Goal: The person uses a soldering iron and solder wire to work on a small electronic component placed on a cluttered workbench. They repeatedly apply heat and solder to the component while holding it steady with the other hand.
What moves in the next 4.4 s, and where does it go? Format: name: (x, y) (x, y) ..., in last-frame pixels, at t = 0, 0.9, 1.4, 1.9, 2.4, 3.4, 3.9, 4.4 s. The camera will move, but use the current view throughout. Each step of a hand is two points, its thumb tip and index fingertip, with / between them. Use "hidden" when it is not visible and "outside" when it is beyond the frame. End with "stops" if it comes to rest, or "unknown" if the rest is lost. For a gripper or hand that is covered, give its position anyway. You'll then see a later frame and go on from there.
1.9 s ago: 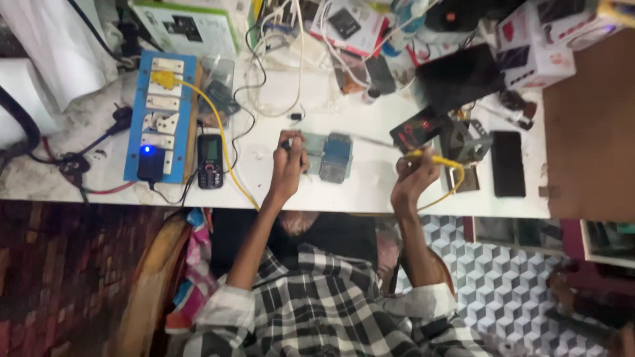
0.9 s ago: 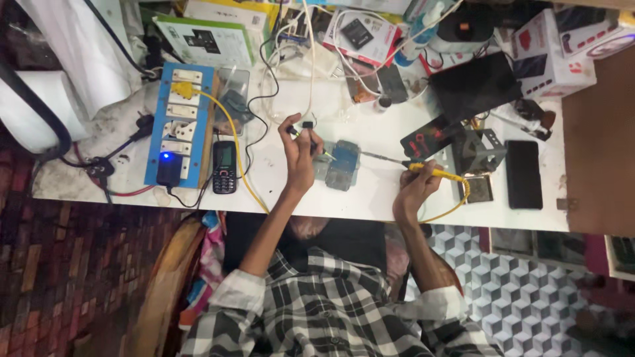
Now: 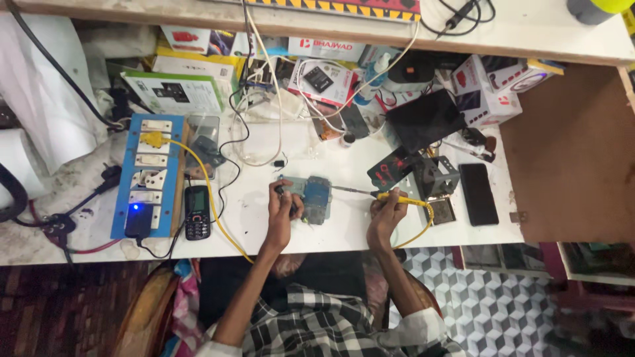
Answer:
small green and black screwdriver: (287, 196) (280, 185) (282, 187) (285, 191) (285, 190) (280, 192) (281, 194) (289, 191)
left hand: (288, 190)/(293, 186) (284, 179)/(283, 167) (284, 182)/(286, 171) (290, 189)/(291, 178) (293, 188)/(291, 179) (286, 188)/(283, 177) (289, 190)/(285, 179) (297, 187)/(295, 181)
right hand: (397, 189)/(389, 196) (395, 191)/(389, 195) (403, 192)/(394, 198) (402, 190)/(400, 190) (407, 192)/(409, 186) (394, 189)/(395, 194) (392, 189)/(394, 194) (393, 188)/(396, 185)

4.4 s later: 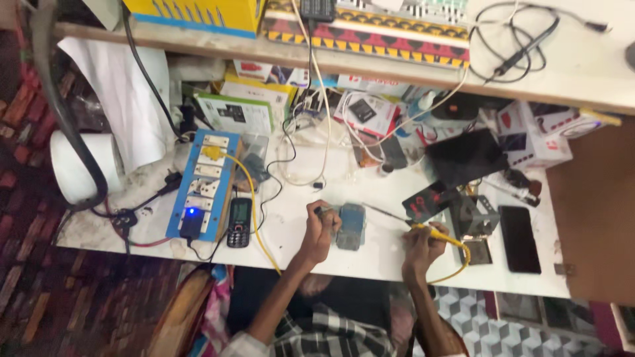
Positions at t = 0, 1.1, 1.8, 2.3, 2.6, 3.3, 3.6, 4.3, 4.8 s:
left hand: (332, 212)/(331, 205) (334, 209)/(328, 202) (330, 205)/(327, 201) (324, 205)/(324, 196) (322, 210)/(322, 199) (320, 206)/(319, 205) stops
right hand: (428, 224)/(431, 221) (435, 226)/(431, 227) (442, 225)/(435, 233) (437, 225)/(437, 228) (433, 227)/(434, 231) (435, 227)/(434, 233) (433, 228)/(435, 232) (427, 227)/(428, 230) (424, 227)/(423, 230)

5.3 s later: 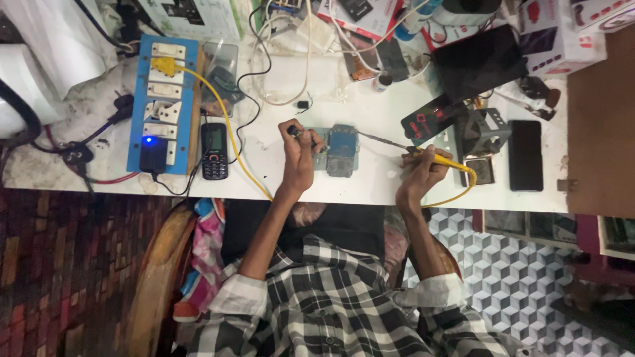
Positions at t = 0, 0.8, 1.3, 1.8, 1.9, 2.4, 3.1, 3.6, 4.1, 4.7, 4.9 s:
yellow soldering iron: (418, 152) (419, 154) (415, 152) (419, 151) (422, 153) (421, 170) stops
small green and black screwdriver: (300, 135) (300, 135) (299, 135) (308, 137) (309, 136) (306, 138) (304, 139) (311, 142) stops
left hand: (306, 130)/(305, 130) (307, 131)/(305, 130) (306, 130)/(305, 125) (315, 135)/(313, 132) (316, 135)/(313, 132) (314, 136)/(309, 134) (312, 137)/(309, 136) (319, 143)/(315, 140) stops
right hand: (433, 146)/(430, 150) (433, 148)/(432, 151) (429, 146)/(428, 150) (435, 146)/(432, 150) (442, 147)/(434, 153) (437, 164)/(438, 164) (431, 166)/(439, 166) (435, 167)/(443, 168) (435, 169)/(443, 170) (435, 166)/(440, 169) (432, 165)/(438, 167)

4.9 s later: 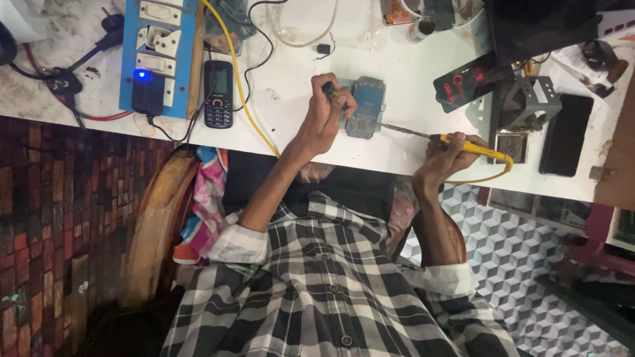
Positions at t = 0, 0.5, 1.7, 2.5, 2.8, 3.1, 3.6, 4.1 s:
yellow soldering iron: (444, 139) (444, 141) (439, 154) (435, 158) (432, 159) (434, 158) (447, 143) (446, 142)
right hand: (462, 133)/(467, 136) (462, 137)/(468, 139) (457, 148)/(465, 158) (447, 155)/(461, 164) (446, 155)/(458, 164) (447, 152)/(461, 161) (466, 136)/(475, 138) (464, 137)/(470, 137)

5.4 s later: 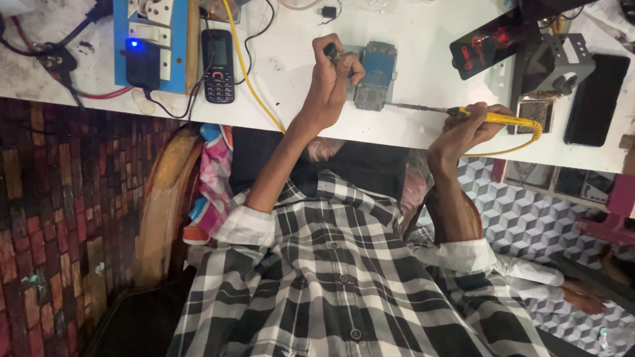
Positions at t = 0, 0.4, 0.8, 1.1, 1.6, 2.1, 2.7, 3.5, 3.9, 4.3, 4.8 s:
small green and black screwdriver: (336, 57) (335, 58) (335, 58) (330, 60) (324, 61) (329, 60) (338, 66) (372, 54) (368, 52) (367, 53) (381, 46)
left hand: (349, 56)/(343, 51) (347, 58)/(341, 52) (347, 57)/(343, 51) (347, 57)/(340, 48) (338, 62)/(331, 53) (341, 60)/(335, 52) (348, 66)/(342, 58) (376, 17)/(376, 14) (373, 16)/(374, 16) (372, 20)/(372, 17) (391, 3)/(394, 7)
right hand: (485, 102)/(496, 100) (487, 104)/(494, 104) (486, 105)/(493, 105) (481, 104)/(495, 101) (475, 109)/(480, 112) (488, 117)/(488, 118) (479, 113)/(486, 113) (480, 104)/(480, 109) (471, 106)/(470, 112) stops

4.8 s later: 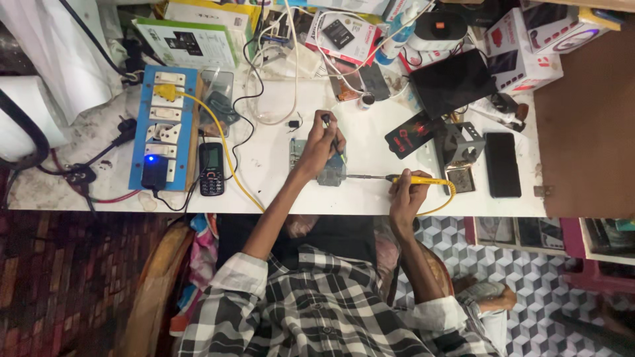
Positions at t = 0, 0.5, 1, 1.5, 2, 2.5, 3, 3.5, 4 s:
small green and black screwdriver: (334, 140) (335, 140) (321, 148) (302, 146) (302, 150) stops
left hand: (335, 114)/(339, 116) (332, 108)/(334, 112) (318, 130)/(321, 124) (306, 140)/(308, 133) (307, 150)/(309, 143) (305, 153)/(306, 145) stops
right hand: (409, 171)/(410, 174) (410, 169)/(411, 173) (409, 169)/(410, 173) (419, 171)/(420, 177) (420, 175)/(421, 181) (419, 178)/(420, 184) (420, 180)/(421, 184) (419, 175)/(420, 178) (419, 175)/(420, 180)

